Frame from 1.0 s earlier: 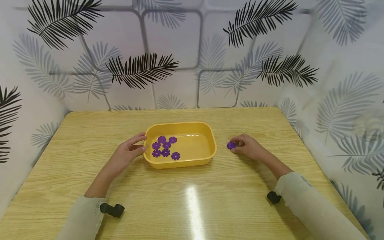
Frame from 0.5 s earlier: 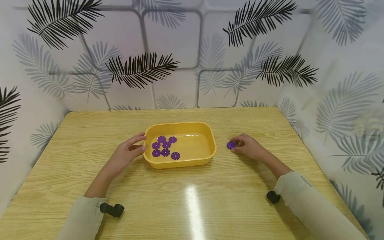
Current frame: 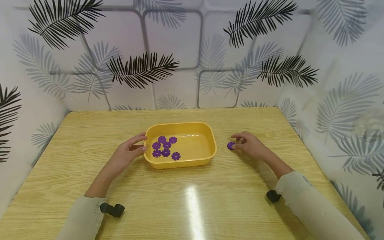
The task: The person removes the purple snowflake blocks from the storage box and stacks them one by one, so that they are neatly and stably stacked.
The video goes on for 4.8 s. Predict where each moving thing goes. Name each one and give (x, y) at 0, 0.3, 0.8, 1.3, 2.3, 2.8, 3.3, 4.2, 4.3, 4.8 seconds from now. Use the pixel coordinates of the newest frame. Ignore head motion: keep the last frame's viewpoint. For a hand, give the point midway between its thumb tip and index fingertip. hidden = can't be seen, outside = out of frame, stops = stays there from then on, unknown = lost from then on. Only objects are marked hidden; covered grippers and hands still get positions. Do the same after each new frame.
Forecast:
purple snowflake block: (176, 156) (176, 156) (176, 156) (176, 156) (176, 152) (176, 152) (176, 152) (178, 150) stops
right hand: (229, 139) (225, 130) (204, 126) (184, 135) (179, 147) (179, 149) (179, 149) (179, 149) (179, 149) (179, 146)

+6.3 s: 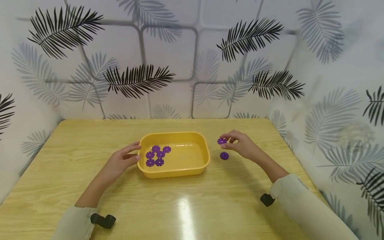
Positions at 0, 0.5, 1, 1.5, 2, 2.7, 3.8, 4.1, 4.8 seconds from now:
purple snowflake block: (222, 141) (227, 150) (226, 154) stops
right hand: (219, 140) (224, 148) (224, 151) stops

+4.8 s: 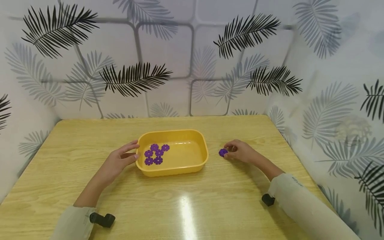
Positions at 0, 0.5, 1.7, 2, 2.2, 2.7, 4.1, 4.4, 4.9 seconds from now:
right hand: (223, 148) (212, 134) (167, 143) (166, 145) (167, 146) (169, 146) (171, 149) stops

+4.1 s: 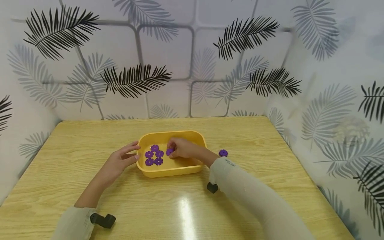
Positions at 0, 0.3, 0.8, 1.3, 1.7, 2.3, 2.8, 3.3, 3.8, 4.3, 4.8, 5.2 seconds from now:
purple snowflake block: (170, 153) (171, 153) (170, 154) (173, 146) (192, 142) (214, 139) (225, 146) (225, 150) stops
right hand: (172, 150) (173, 151) (172, 152) (176, 145) (192, 141) (212, 138) (223, 144) (224, 148) stops

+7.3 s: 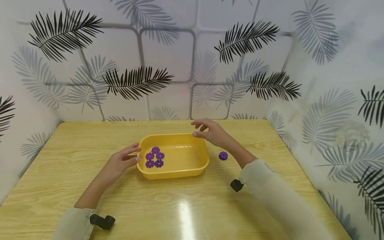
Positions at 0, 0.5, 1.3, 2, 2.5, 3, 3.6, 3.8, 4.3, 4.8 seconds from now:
purple snowflake block: (160, 156) (160, 156) (160, 156) (161, 156) (161, 156) (162, 155) (162, 156) (162, 155) (169, 150) (180, 146)
right hand: (194, 128) (174, 139) (164, 150) (165, 153) (166, 153) (165, 153) (165, 154) (166, 153) (172, 148) (182, 145)

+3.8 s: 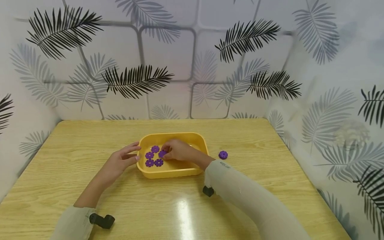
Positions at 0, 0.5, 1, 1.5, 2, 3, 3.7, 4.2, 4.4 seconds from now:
purple snowflake block: (162, 154) (169, 149) (180, 145) (199, 138) (214, 137) (225, 152) stops
right hand: (166, 152) (172, 147) (182, 144) (199, 138) (213, 137) (223, 150) stops

